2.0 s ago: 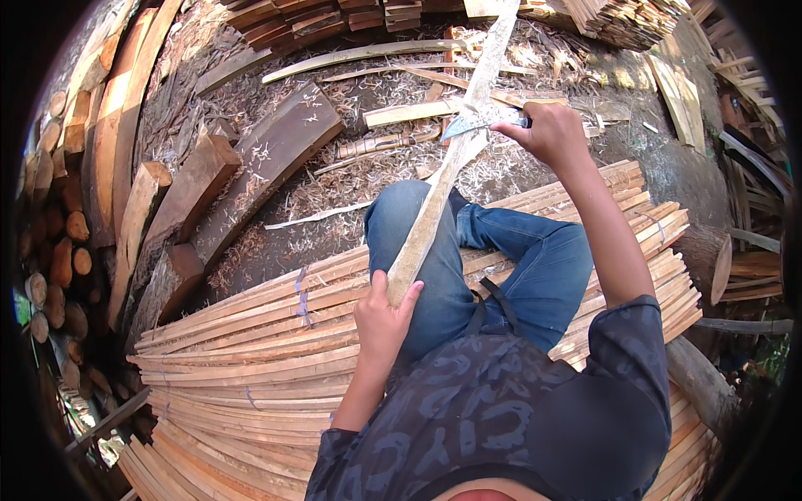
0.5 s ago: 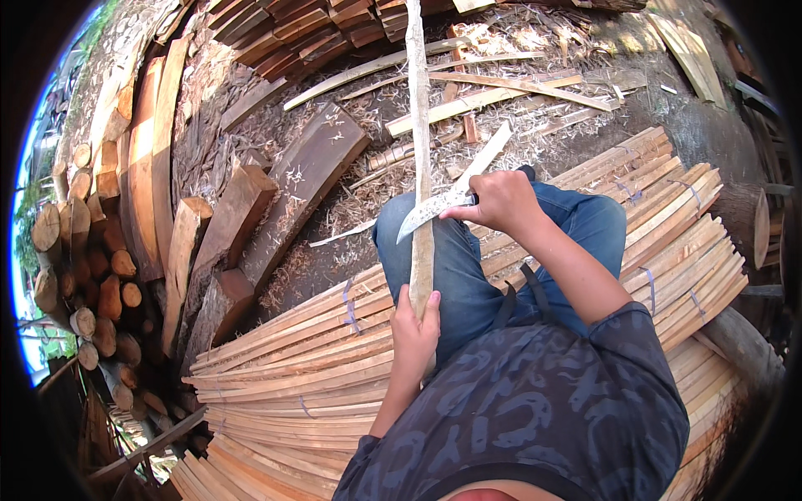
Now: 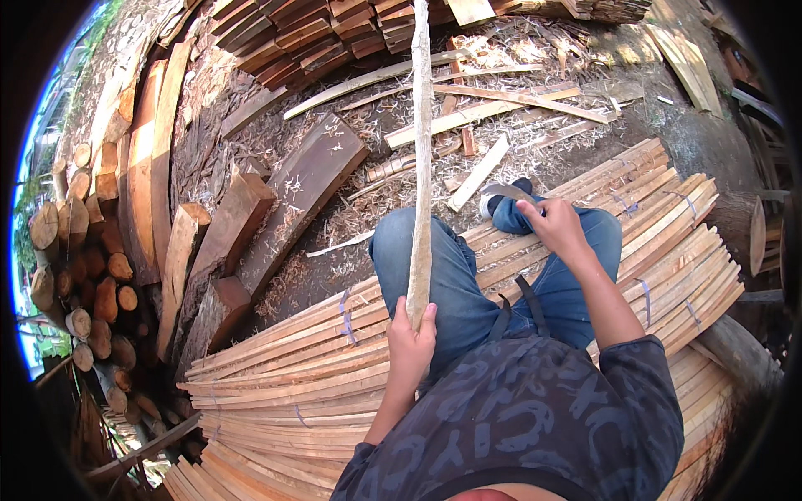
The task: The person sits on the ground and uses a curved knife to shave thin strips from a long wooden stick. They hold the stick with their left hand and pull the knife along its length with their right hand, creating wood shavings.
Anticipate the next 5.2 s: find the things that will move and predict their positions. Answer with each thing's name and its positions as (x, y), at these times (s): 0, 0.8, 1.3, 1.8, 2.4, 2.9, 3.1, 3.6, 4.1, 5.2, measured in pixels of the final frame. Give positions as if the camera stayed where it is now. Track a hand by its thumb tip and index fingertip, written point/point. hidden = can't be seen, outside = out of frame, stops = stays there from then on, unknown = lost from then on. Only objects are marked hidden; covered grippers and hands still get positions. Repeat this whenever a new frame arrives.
long pale wooden stick: (424, 160) (432, 158) (481, 153) (478, 136) (504, 131) (513, 153) (493, 153) (479, 164) (489, 159) (478, 140)
curved knife with black handle: (516, 194) (546, 143) (495, 215) (553, 113) (564, 64) (553, 154) (532, 172) (527, 106) (537, 53) (491, 84)
left hand: (430, 305)/(421, 304) (440, 304)/(436, 307) (460, 300)/(464, 304) (456, 300)/(459, 305) (460, 304)/(457, 308) (443, 326)/(435, 329) (441, 326)/(435, 330) (454, 327)/(446, 327) stops
right hand: (516, 200)/(545, 225) (539, 155)/(559, 184) (516, 215)/(521, 213) (557, 134)/(565, 142) (569, 89)/(579, 100) (540, 163)/(552, 184) (522, 186)/(532, 202) (548, 118)/(561, 125) (557, 80)/(568, 88) (492, 112)/(507, 115)

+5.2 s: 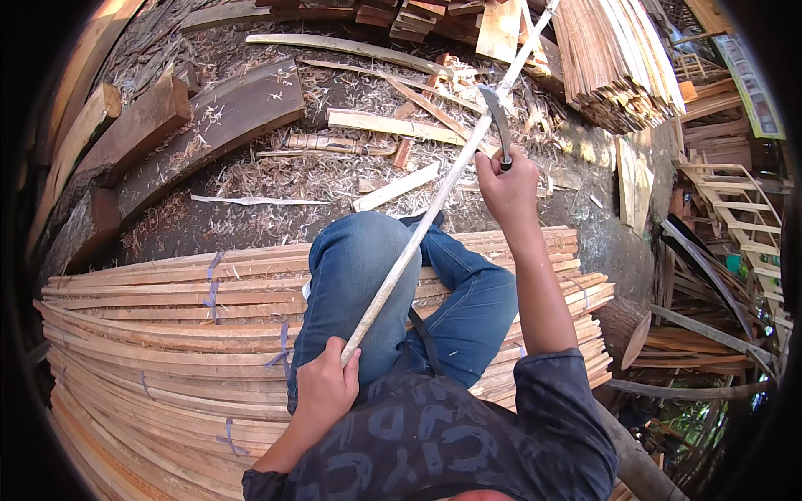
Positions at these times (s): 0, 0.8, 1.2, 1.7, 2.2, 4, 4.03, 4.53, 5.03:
long pale wooden stick: (456, 173) (460, 195) (471, 199) (471, 206) (465, 199) (472, 171) (475, 174) (479, 175) (464, 183)
curved knife with black handle: (503, 130) (431, 267) (443, 264) (443, 265) (449, 247) (532, 171) (515, 184) (542, 182) (468, 222)
left hand: (358, 351)/(344, 352) (355, 349)/(342, 358) (358, 349)/(344, 355) (360, 349)/(344, 354) (358, 345)/(346, 344) (355, 331)/(346, 341) (355, 332)/(345, 341) (353, 331)/(346, 341) (360, 339)/(342, 345)
right hand: (486, 155)/(496, 165) (455, 300)/(462, 278) (473, 293)/(485, 278) (498, 274)/(510, 262) (475, 281)/(483, 264) (532, 209)/(536, 217) (525, 219)/(531, 226) (546, 210)/(544, 220) (493, 247)/(510, 247)

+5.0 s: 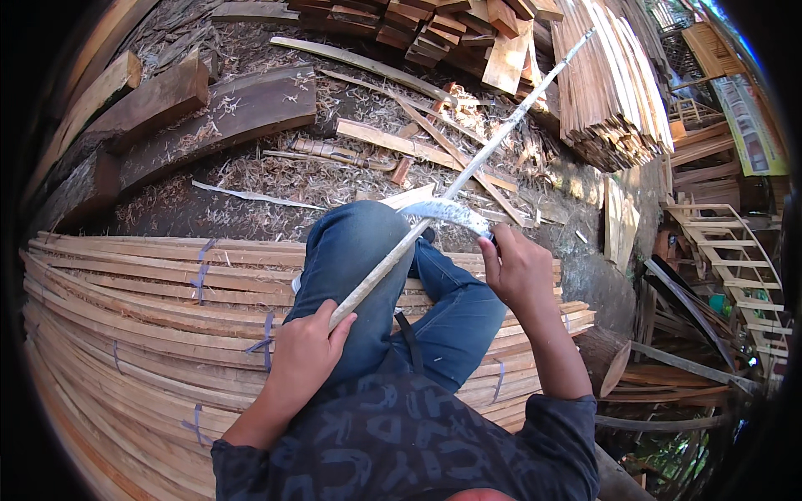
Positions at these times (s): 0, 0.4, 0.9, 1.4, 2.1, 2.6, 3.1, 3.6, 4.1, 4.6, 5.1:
long pale wooden stick: (461, 179) (476, 166) (476, 161) (470, 175) (481, 151) (485, 151) (475, 164) (473, 170) (423, 166) (422, 171) (449, 175)
curved knife with black handle: (461, 215) (444, 232) (471, 217) (433, 240) (524, 160) (461, 207) (536, 182) (499, 219) (467, 191) (441, 190) (461, 217)
left hand: (352, 317)/(333, 322) (346, 318)/(327, 323) (349, 316)/(330, 319) (357, 311)/(336, 316) (351, 310)/(331, 316) (357, 308)/(336, 314) (351, 311)/(332, 318) (337, 329)/(321, 327) (331, 336)/(316, 326) (345, 324)/(330, 323) (353, 327)/(338, 319)
right hand: (483, 238)/(498, 241) (459, 256)/(479, 256) (485, 233)/(506, 243) (457, 247)/(483, 253) (533, 185)/(542, 207) (475, 226)/(495, 238) (523, 205)/(535, 226) (472, 236)/(476, 260) (491, 195)/(500, 208) (465, 191)/(472, 198) (480, 224)/(484, 225)

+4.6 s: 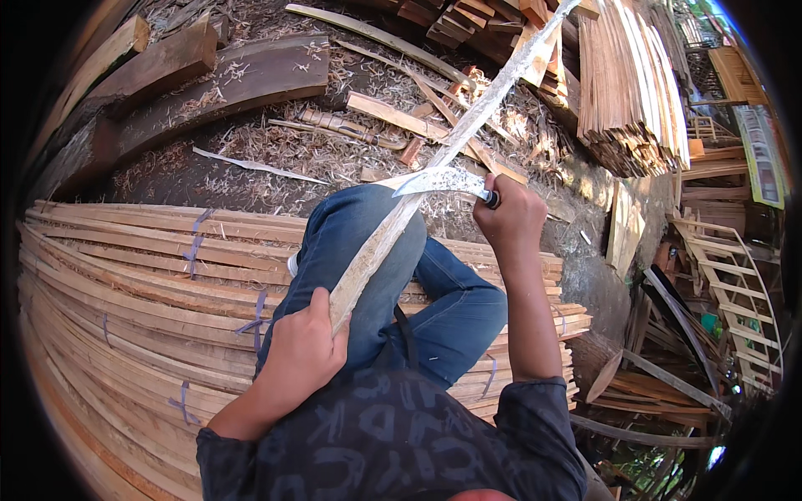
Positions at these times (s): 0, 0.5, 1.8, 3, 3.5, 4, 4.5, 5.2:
long pale wooden stick: (441, 159) (470, 167) (463, 156) (470, 165) (457, 151) (476, 157) (389, 137) (361, 166)
curved knife with black handle: (459, 182) (476, 213) (498, 164) (461, 193) (456, 198) (483, 198) (441, 204) (347, 229)
left hand: (342, 319)/(325, 316) (350, 322)/(335, 312) (355, 316)/(336, 307) (356, 318)/(337, 308) (346, 311)/(329, 311) (345, 315)/(326, 307) (296, 303)/(266, 300) (264, 307)/(236, 303)
right hand: (485, 186)/(491, 195) (495, 222)/(499, 224) (509, 183)/(513, 182) (482, 196)/(486, 198) (478, 198)/(485, 204) (474, 204)/(480, 217) (421, 212)/(425, 234) (341, 241)/(383, 243)

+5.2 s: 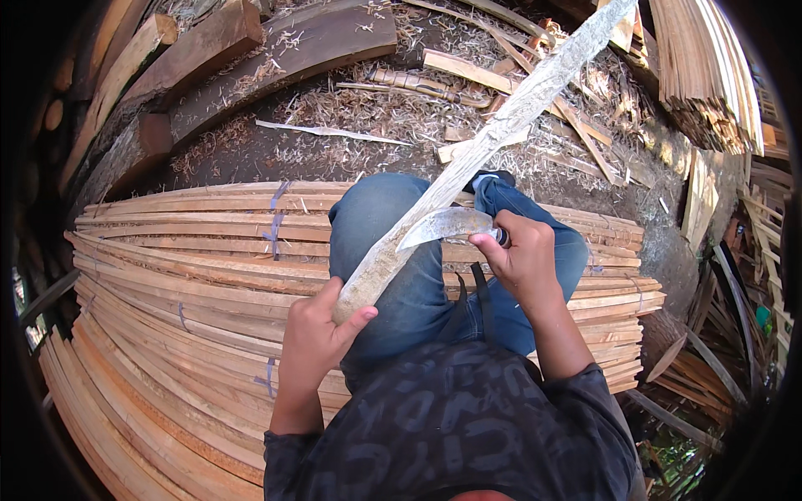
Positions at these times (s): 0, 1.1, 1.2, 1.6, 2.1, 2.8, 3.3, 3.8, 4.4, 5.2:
long pale wooden stick: (476, 153) (459, 137) (468, 144) (476, 132) (449, 162) (445, 164) (462, 167) (463, 169) (461, 149) (437, 110)
curved knife with black handle: (464, 223) (522, 118) (596, 88) (482, 192) (491, 192) (457, 212) (621, 132) (502, 152) (487, 135) (425, 113)
left hand: (378, 311)/(343, 304) (388, 293)/(357, 292) (391, 296)/(360, 294) (384, 292)/(355, 294) (367, 323)/(359, 302) (381, 320)/(368, 300) (383, 317)/(370, 302) (385, 315)/(372, 303) (384, 310)/(371, 298) (343, 286)/(329, 278)
right hand: (461, 240)/(500, 236) (524, 123)/(552, 142) (590, 99)/(592, 136) (481, 204)/(486, 218) (458, 205)/(467, 230) (489, 196)/(500, 208) (602, 141)/(596, 158) (526, 145)/(531, 155) (495, 150)/(501, 146) (453, 140)/(465, 139)

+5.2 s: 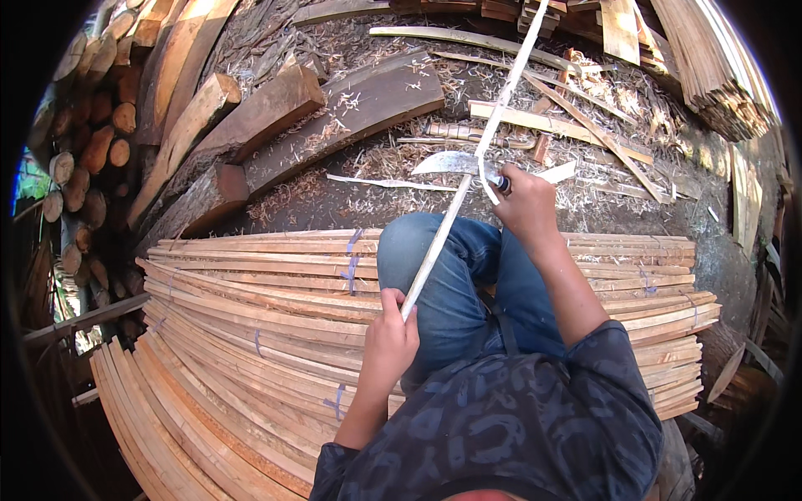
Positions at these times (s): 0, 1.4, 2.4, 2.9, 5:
long pale wooden stick: (476, 160) (422, 159) (370, 227) (381, 218) (374, 215)
curved knife with black handle: (466, 164) (443, 187) (398, 269) (384, 246) (388, 230)
left hand: (412, 308)/(400, 301) (388, 308)/(376, 302) (384, 346)/(375, 346) (387, 338)/(374, 330) (385, 335)/(373, 326)
right hand: (491, 183)/(501, 181) (459, 221)/(451, 214) (421, 283)/(411, 271) (407, 260)/(399, 245) (408, 248)/(408, 246)

